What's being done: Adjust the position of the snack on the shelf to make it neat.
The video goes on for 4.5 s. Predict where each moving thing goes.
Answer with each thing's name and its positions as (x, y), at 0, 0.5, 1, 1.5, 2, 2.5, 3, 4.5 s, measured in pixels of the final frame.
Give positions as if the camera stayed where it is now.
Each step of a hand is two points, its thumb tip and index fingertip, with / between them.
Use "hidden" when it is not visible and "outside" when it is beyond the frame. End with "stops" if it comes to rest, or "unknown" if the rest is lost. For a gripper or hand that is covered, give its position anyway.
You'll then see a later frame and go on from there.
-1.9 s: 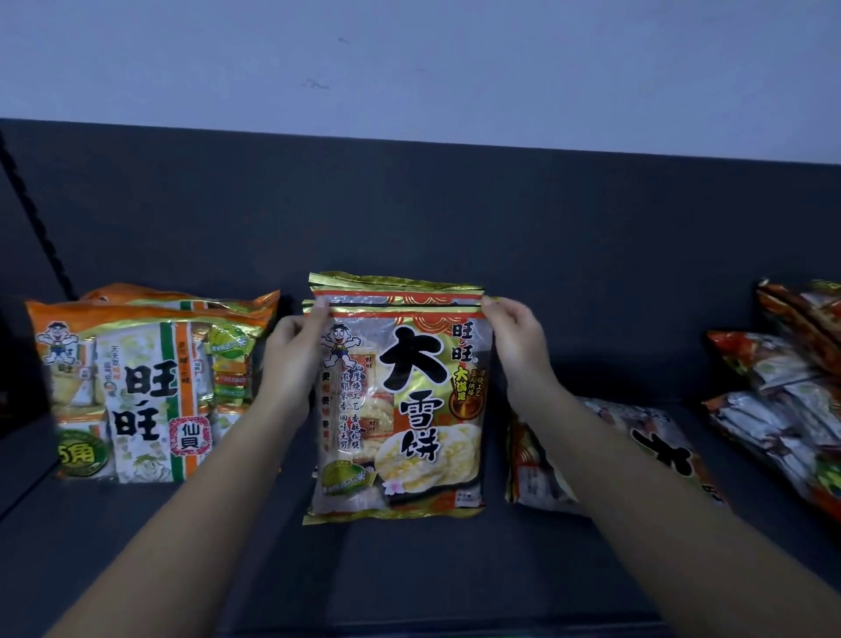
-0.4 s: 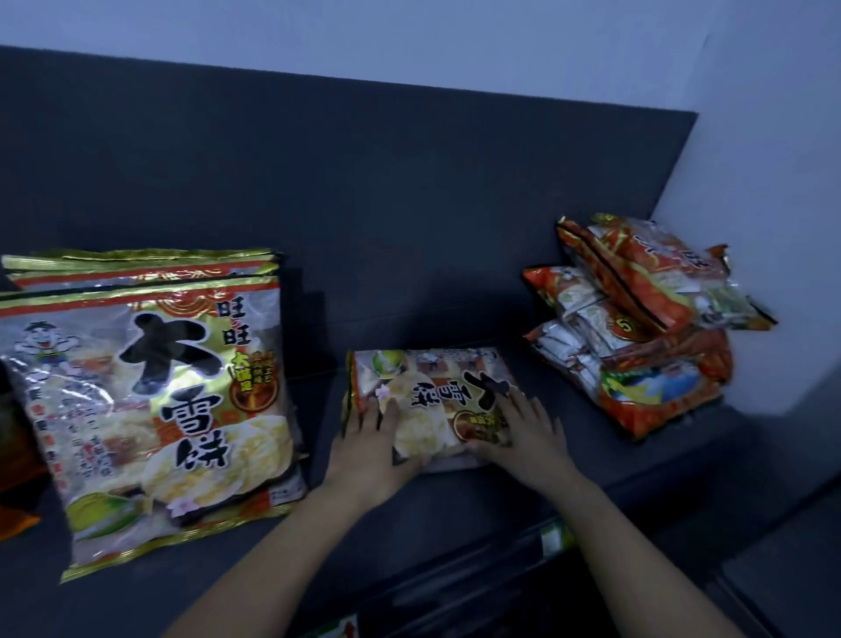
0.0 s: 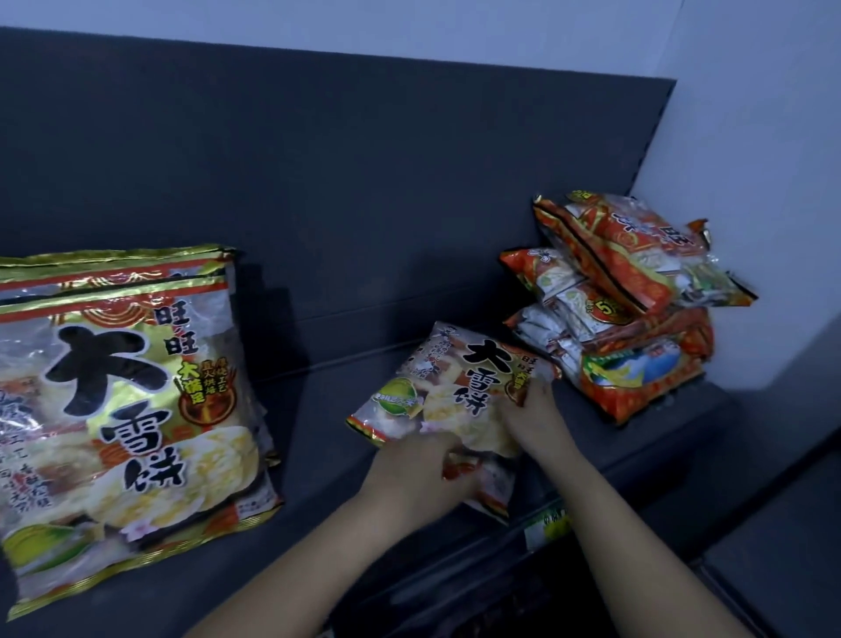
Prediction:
silver and gold rice cracker bag: (453, 408) (465, 405) (433, 363) (119, 460) (64, 500) (115, 474) (130, 437) (130, 437)
left hand: (486, 469)/(463, 454) (450, 421)/(414, 391) (411, 448)/(330, 357) (111, 604)/outside (41, 635)/outside (88, 621)/outside outside (407, 503)/(425, 418)
right hand: (494, 395)/(524, 374) (463, 419)/(513, 384) (429, 435)/(513, 337) (134, 573)/(240, 397) (130, 612)/(216, 465) (171, 579)/(260, 452) (216, 620)/(237, 501) (530, 490)/(507, 415)

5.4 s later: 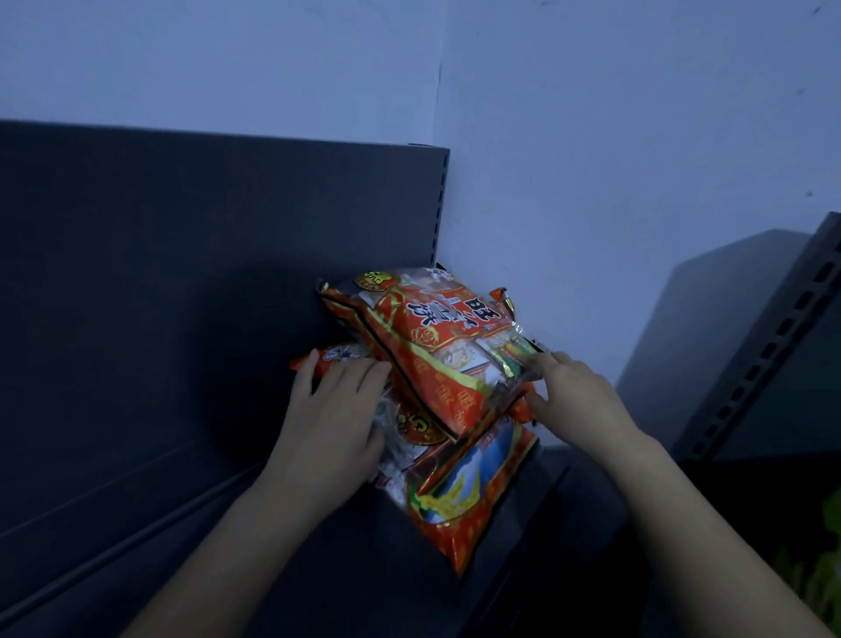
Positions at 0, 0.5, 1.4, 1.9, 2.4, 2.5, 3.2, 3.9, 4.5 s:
red rice cracker bag: (434, 335) (439, 344) (362, 422) (135, 518) (55, 512) (71, 508) (70, 518) (30, 518) (30, 518)
red rice cracker bag: (401, 418) (401, 418) (401, 418) (401, 418) (401, 418) (401, 418) (401, 418) (421, 397) (411, 388)
left hand: (375, 434)/(385, 376) (450, 338)/(431, 330) (274, 286)/(261, 321) outside outside outside outside (344, 402)/(339, 414) (307, 345)/(298, 334)
right hand: (528, 384)/(529, 358) (520, 332)/(526, 350) (396, 231)/(395, 247) (151, 346)/(164, 346) (104, 338)/(100, 341) (107, 332)/(104, 334) (184, 355)/(172, 343) (489, 369)/(485, 357) (459, 383)/(451, 367)

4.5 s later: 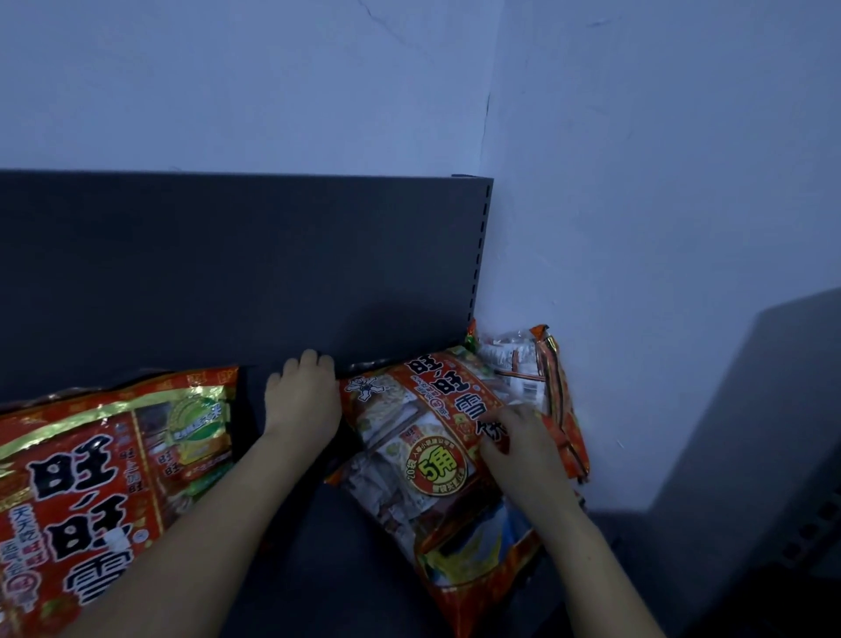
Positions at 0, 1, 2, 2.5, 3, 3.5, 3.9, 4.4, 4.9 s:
red rice cracker bag: (434, 428) (430, 435) outside outside outside outside outside stops
red rice cracker bag: (467, 546) (467, 546) (467, 546) (467, 546) (467, 546) (467, 546) (387, 527) (414, 493) (404, 498)
left hand: (330, 374)/(324, 362) (333, 312)/(326, 323) outside outside outside (31, 501)/(44, 472) (344, 471)/(349, 454) (413, 591)/(404, 471) (387, 589)/(425, 499)
right hand: (483, 429)/(477, 409) (462, 429)/(465, 419) (232, 397)/(231, 388) (152, 423)/(142, 418) (180, 433)/(173, 430) (251, 454)/(249, 408) (412, 462)/(409, 446) (416, 493)/(423, 451) (428, 522)/(446, 511)

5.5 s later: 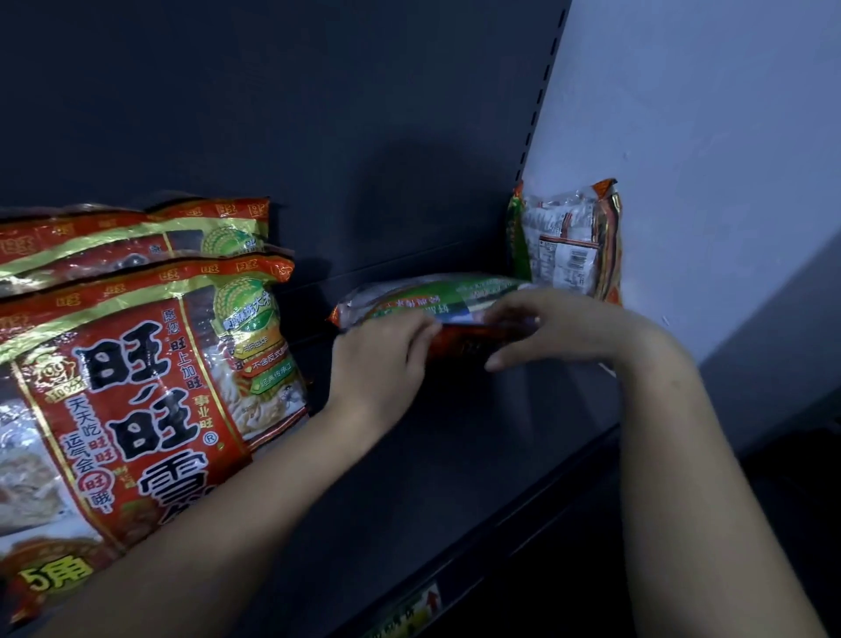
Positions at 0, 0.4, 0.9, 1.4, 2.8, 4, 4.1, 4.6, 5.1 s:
red rice cracker bag: (447, 313) (456, 300) (387, 262) (368, 261) stops
red rice cracker bag: (568, 247) (568, 247) (568, 247) (568, 247) (573, 260) (569, 232) (567, 253) (541, 264) (560, 262)
left hand: (433, 320)/(433, 334) (428, 229)/(431, 240) (327, 158)/(329, 166) (263, 160)/(285, 153) (557, 321)/(548, 309) (600, 255)/(591, 275) (579, 274)/(569, 297) (552, 270)/(541, 308) (532, 216)/(537, 249)
right hand: (486, 362)/(480, 326) (550, 230)/(532, 224) (445, 156)/(431, 154) (420, 152)/(412, 151) (551, 337)/(583, 296) (595, 324)/(604, 298) (607, 308)/(618, 292) (551, 322)/(548, 299) (628, 298)/(618, 293)

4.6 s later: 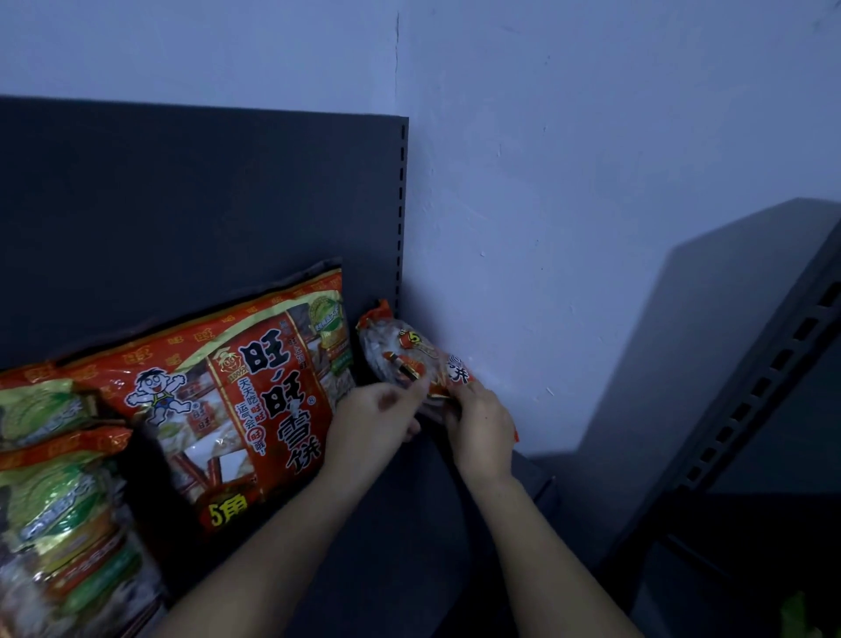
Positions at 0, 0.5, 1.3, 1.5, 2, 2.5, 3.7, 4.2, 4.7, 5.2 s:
red rice cracker bag: (420, 366) (438, 361) (425, 491) (418, 493) (419, 497) (415, 489) (286, 454) (285, 460) (298, 455) (292, 437)
left hand: (426, 377)/(424, 413) (401, 324)/(409, 357) (320, 558)/(280, 594) (362, 421)/(347, 433) (384, 385)/(376, 394) (360, 359)/(353, 375) (163, 375)/(136, 391) (158, 349)/(128, 343) (174, 340)/(191, 341) (173, 337)/(173, 346)
right hand: (447, 414)/(441, 392) (509, 381)/(501, 376) (477, 424)/(474, 424) (473, 420)/(486, 412) (481, 400)/(503, 405) (487, 345)/(483, 358) (362, 298)/(357, 301) (320, 285)/(307, 258) (315, 301)/(312, 316) (331, 289)/(323, 299)

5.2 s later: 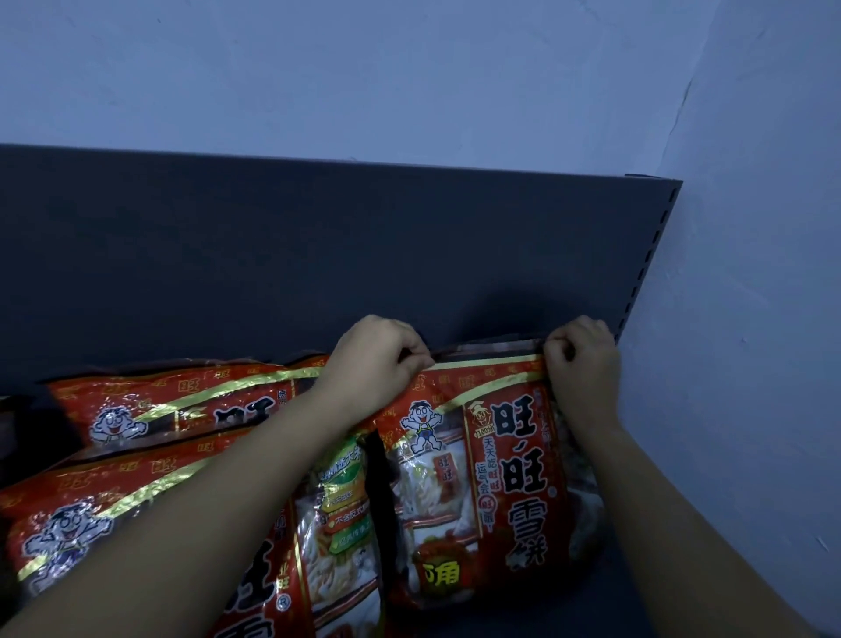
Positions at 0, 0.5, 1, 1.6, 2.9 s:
red rice cracker bag: (250, 559) (250, 559) (237, 589) (226, 576) (204, 563)
red rice cracker bag: (489, 474) (491, 487) (513, 461) stops
left hand: (432, 356)/(429, 363) (410, 380)/(401, 383) (228, 463)/(224, 418) (138, 437)/(150, 446) (122, 436)/(136, 414)
right hand: (559, 342)/(551, 350) (501, 350)/(503, 358) (294, 434)/(293, 402) (272, 428)/(253, 407) (226, 466)/(213, 436)

